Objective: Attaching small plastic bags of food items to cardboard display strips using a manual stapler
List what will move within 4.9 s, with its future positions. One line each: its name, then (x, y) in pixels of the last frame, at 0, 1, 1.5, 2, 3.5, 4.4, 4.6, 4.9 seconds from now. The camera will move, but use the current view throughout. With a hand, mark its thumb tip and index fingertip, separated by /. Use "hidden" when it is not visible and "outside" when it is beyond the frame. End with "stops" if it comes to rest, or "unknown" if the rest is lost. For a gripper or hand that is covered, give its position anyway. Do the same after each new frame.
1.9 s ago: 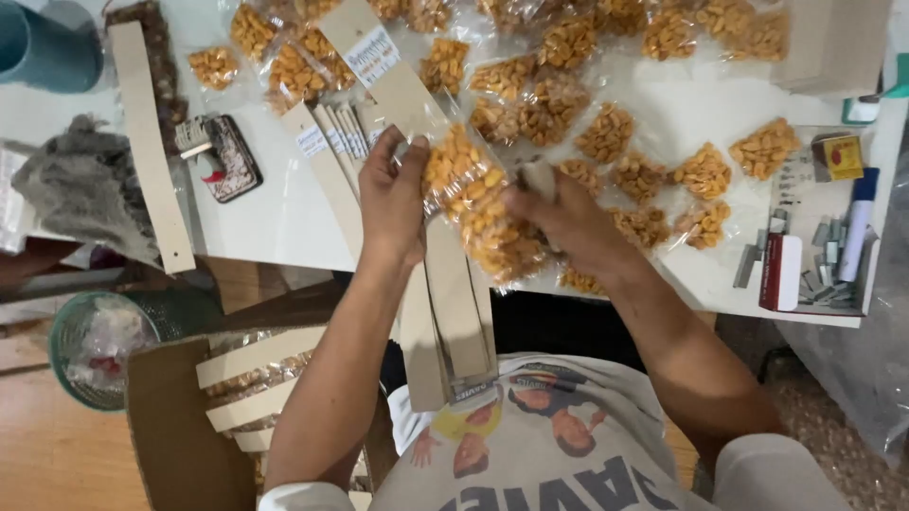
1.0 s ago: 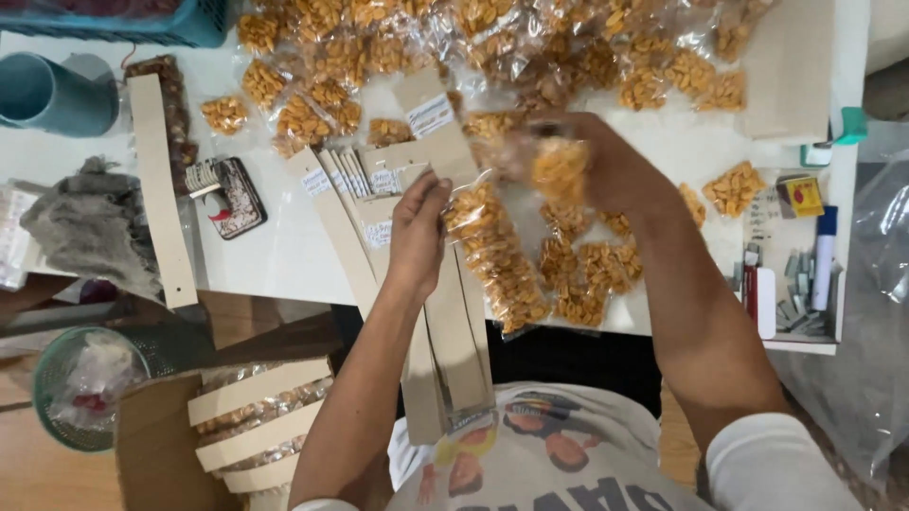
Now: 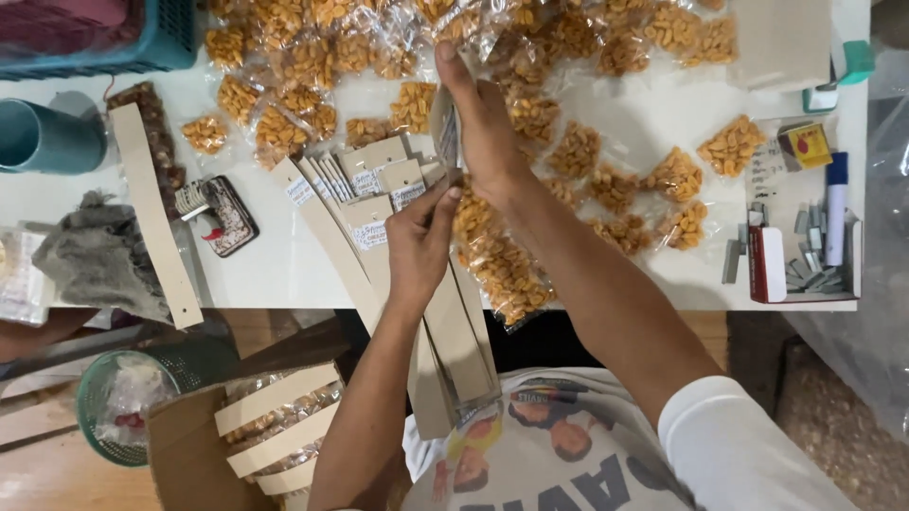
beige metal stapler: (457, 125) (458, 85) (465, 142) (533, 143) (450, 267) (493, 269) (499, 274) (495, 285)
labelled cardboard strip with snack bags: (472, 192) (450, 205) (453, 204) outside hidden hidden hidden hidden
small bag of orange snacks: hidden (446, 181) (464, 214) outside hidden hidden hidden hidden
left hand: (457, 194)/(456, 170) (412, 173)/(430, 194) (436, 211)/(449, 217) outside (473, 277)/(441, 235) (496, 288)/(481, 239) (499, 296)/(488, 246) (493, 307)/(482, 255)
right hand: (450, 64)/(436, 126) (422, 107)/(433, 101) (450, 70)/(436, 108) (522, 113)/(512, 140) outside outside outside (453, 27)/outside

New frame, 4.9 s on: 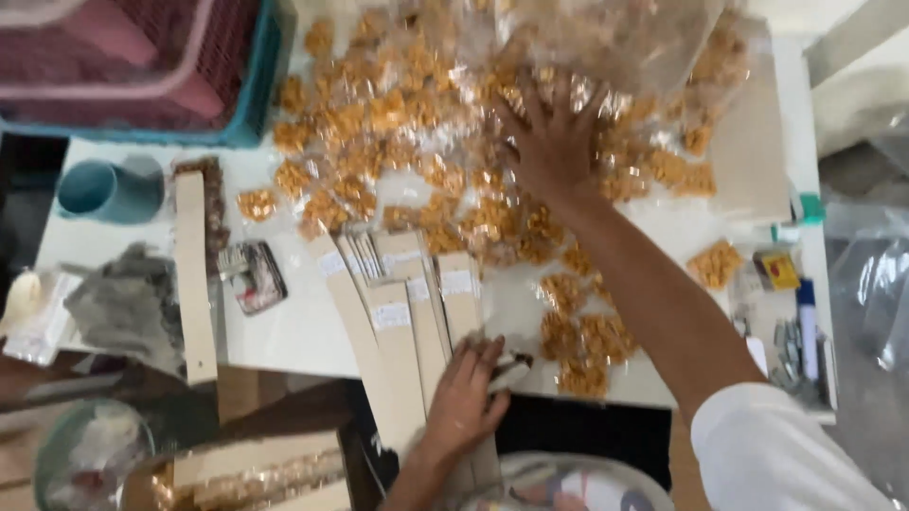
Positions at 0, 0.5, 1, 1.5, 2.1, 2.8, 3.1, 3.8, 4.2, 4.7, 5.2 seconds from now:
beige metal stapler: (508, 369) (475, 387) (474, 361) (560, 344) (520, 283) (641, 270) (634, 282) (569, 267) (543, 245) (583, 281) (607, 278)
labelled cardboard strip with snack bags: hidden (399, 388) (399, 388) (391, 396) (397, 387) (464, 388) (379, 248) (474, 227) (475, 195) (484, 182) (444, 203)
small bag of orange snacks: hidden hidden hidden hidden hidden hidden (586, 280) (499, 333) (494, 304) (505, 321) (490, 310)
left hand: (505, 390)/(499, 339) (492, 404)/(463, 354) (504, 383)/(467, 333) (428, 449)/(382, 421) (402, 466)/(373, 462) (457, 504)/(451, 491) (427, 371)/(435, 400) (486, 305)/(498, 294) (477, 302)/(480, 292) (492, 308)/(497, 291) (479, 280)/(485, 282)
right hand: (491, 150)/(489, 90) (527, 200)/(518, 171) (542, 236)/(551, 181) (528, 349)/(537, 357) (522, 281)/(527, 259) (617, 263)/(625, 265) (595, 284)/(595, 276) (525, 284)/(534, 255) (538, 226)/(517, 236) (568, 302)/(581, 247) (553, 305)/(556, 281)

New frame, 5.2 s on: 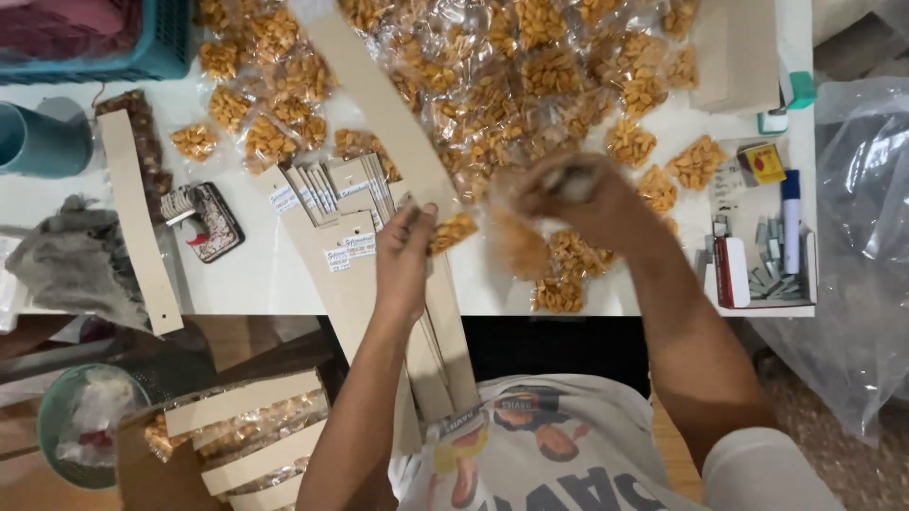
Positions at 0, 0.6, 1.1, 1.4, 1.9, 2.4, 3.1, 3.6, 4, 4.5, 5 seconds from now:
beige metal stapler: (571, 182) (469, 158) (482, 218) (502, 188) (517, 179) (471, 186) (451, 171) (521, 115) (458, 158) (493, 177) (504, 178)
labelled cardboard strip with snack bags: (378, 106) (395, 101) (312, 116) (314, 129) (342, 120) (404, 115) (435, 112) (373, 138) (387, 115) (480, 98) (414, 118)
small bag of orange snacks: (517, 241) (451, 231) (427, 252) (422, 236) hidden hidden hidden hidden hidden hidden hidden
small bag of orange snacks: hidden hidden hidden hidden hidden hidden hidden (455, 192) (447, 227) (479, 235) hidden
left hand: (436, 200)/(444, 202) (430, 213)/(448, 228) (399, 224)/(412, 240) (393, 217)/(400, 200) (399, 214)/(404, 204) (382, 197)/(440, 199) (449, 227)/(449, 208) (412, 217)/(413, 206) (428, 199)/(446, 205) (462, 225)/(475, 232) (425, 208)/(428, 204)
right hand: (515, 218)/(517, 191) (460, 128)/(441, 156) (499, 228)/(489, 182) (499, 195)/(495, 169) (478, 214)/(485, 207) (470, 204)/(476, 184) (451, 119)/(431, 162) (484, 153)/(480, 123) (429, 178)/(446, 163) (471, 118)/(469, 110) (517, 213)/(478, 176)

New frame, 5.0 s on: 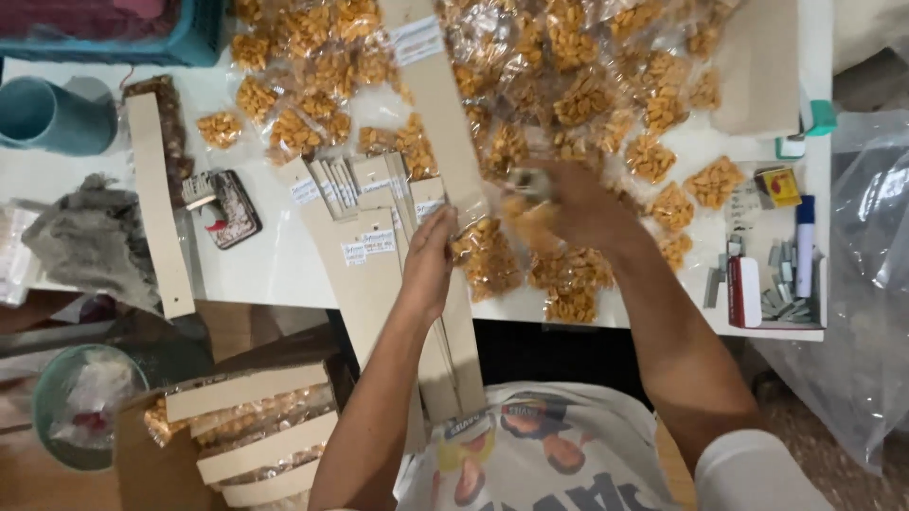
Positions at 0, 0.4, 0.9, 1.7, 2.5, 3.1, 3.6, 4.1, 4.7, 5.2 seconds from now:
beige metal stapler: (528, 185) (507, 144) (587, 154) (513, 132) (521, 156) (484, 141) (625, 100) (501, 136) (512, 142) (554, 202)
labelled cardboard strip with snack bags: (443, 121) (440, 120) (429, 131) (460, 139) (440, 149) (456, 158) (443, 164) (463, 158) (500, 177) (504, 162)
small bag of orange snacks: (531, 223) (483, 237) (478, 239) hidden hidden hidden hidden hidden hidden hidden
small bag of orange snacks: hidden hidden hidden hidden (516, 185) (485, 225) (471, 220) hidden hidden hidden
small bag of orange snacks: hidden hidden hidden hidden hidden hidden hidden (480, 202) (504, 232) (489, 232)
left hand: (449, 210)/(449, 206) (454, 213)/(468, 241) (452, 212)/(452, 203) (460, 204)/(481, 219) (437, 195)/(435, 190) (460, 204)/(475, 195) (440, 194)/(435, 181) (458, 181)/(466, 174) (494, 211)/(489, 182) (494, 206)/(502, 229)
right hand: (540, 221)/(503, 182) (488, 130)/(480, 148) (559, 166)/(574, 150) (486, 112)/(476, 125) (492, 185)/(500, 184) (480, 85)/(448, 118) (606, 115)/(629, 100) (474, 156)/(487, 136) (523, 86)/(495, 138) (535, 216)/(542, 180)

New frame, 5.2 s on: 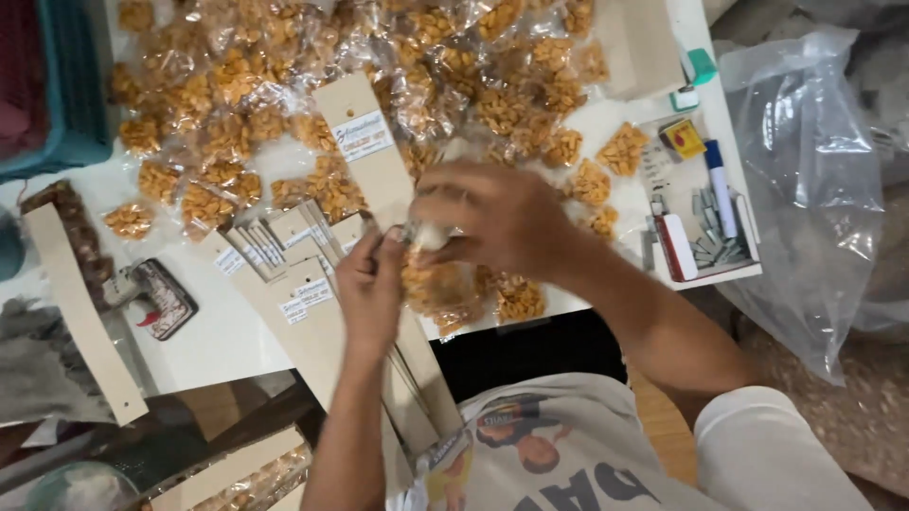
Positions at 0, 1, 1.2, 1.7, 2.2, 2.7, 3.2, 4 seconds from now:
beige metal stapler: (433, 227) (350, 148) (355, 151) (355, 153) (349, 140) (354, 130) (359, 187) (430, 143)
labelled cardboard strip with snack bags: (393, 192) (329, 229) (328, 231) (327, 236) (345, 220) (348, 215) (350, 216) (393, 222)
small bag of orange snacks: (404, 261) (373, 268) (373, 270) (376, 272) hidden hidden hidden hidden
left hand: (396, 237)/(411, 256) (341, 260)/(344, 280) (337, 260)/(348, 269) (341, 258)/(346, 277) (353, 254)/(363, 260) (355, 241)/(374, 264) (344, 232)/(368, 255) (375, 228)/(383, 211)
right hand: (415, 246)/(419, 207) (695, 232)/(663, 192) (686, 206)/(678, 190) (710, 182)/(691, 161) (400, 206)/(403, 197) (354, 188)/(362, 178) (363, 188)/(373, 181) (401, 130)/(411, 152)

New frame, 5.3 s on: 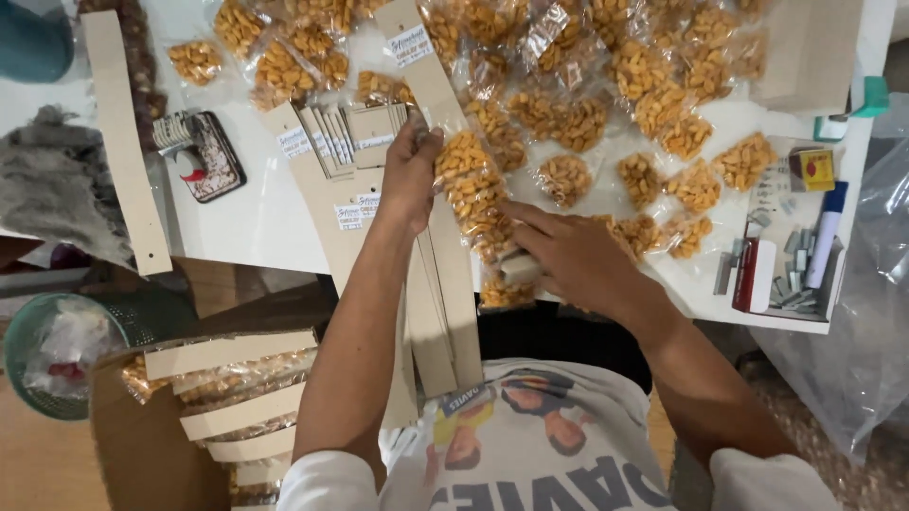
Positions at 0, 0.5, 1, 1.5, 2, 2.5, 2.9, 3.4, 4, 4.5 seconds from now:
beige metal stapler: (520, 265) (503, 84) (531, 55) (561, 0) (511, 39) (532, 79) (558, 103) (569, 92) (582, 80) (576, 93)
labelled cardboard strip with snack bags: (450, 135) (479, 129) (503, 152) (458, 156) (480, 156) (501, 179) outside (279, 466) (262, 436) (262, 436)
small bag of orange snacks: (507, 290) (485, 153) (509, 180) (460, 156) hidden hidden hidden hidden hidden hidden
small bag of orange snacks: hidden hidden hidden hidden (484, 146) (500, 197) outside hidden hidden hidden
left hand: (432, 133)/(424, 116) (457, 119)/(479, 109) (494, 152)/(481, 193) (430, 118)/(415, 105) (449, 114)/(443, 158) (474, 183)/(490, 176) outside (337, 485)/(321, 457) (180, 326)/(214, 293) (207, 276)/(247, 256)
right hand: (534, 275)/(522, 251) (489, 94)/(500, 89) outside/(490, 48) (548, 8)/outside (472, 69)/(483, 62) (553, 28)/(539, 21) (522, 109)/(540, 106) (568, 71)/(586, 95) (573, 71)/(591, 66) (562, 78)/(574, 79)

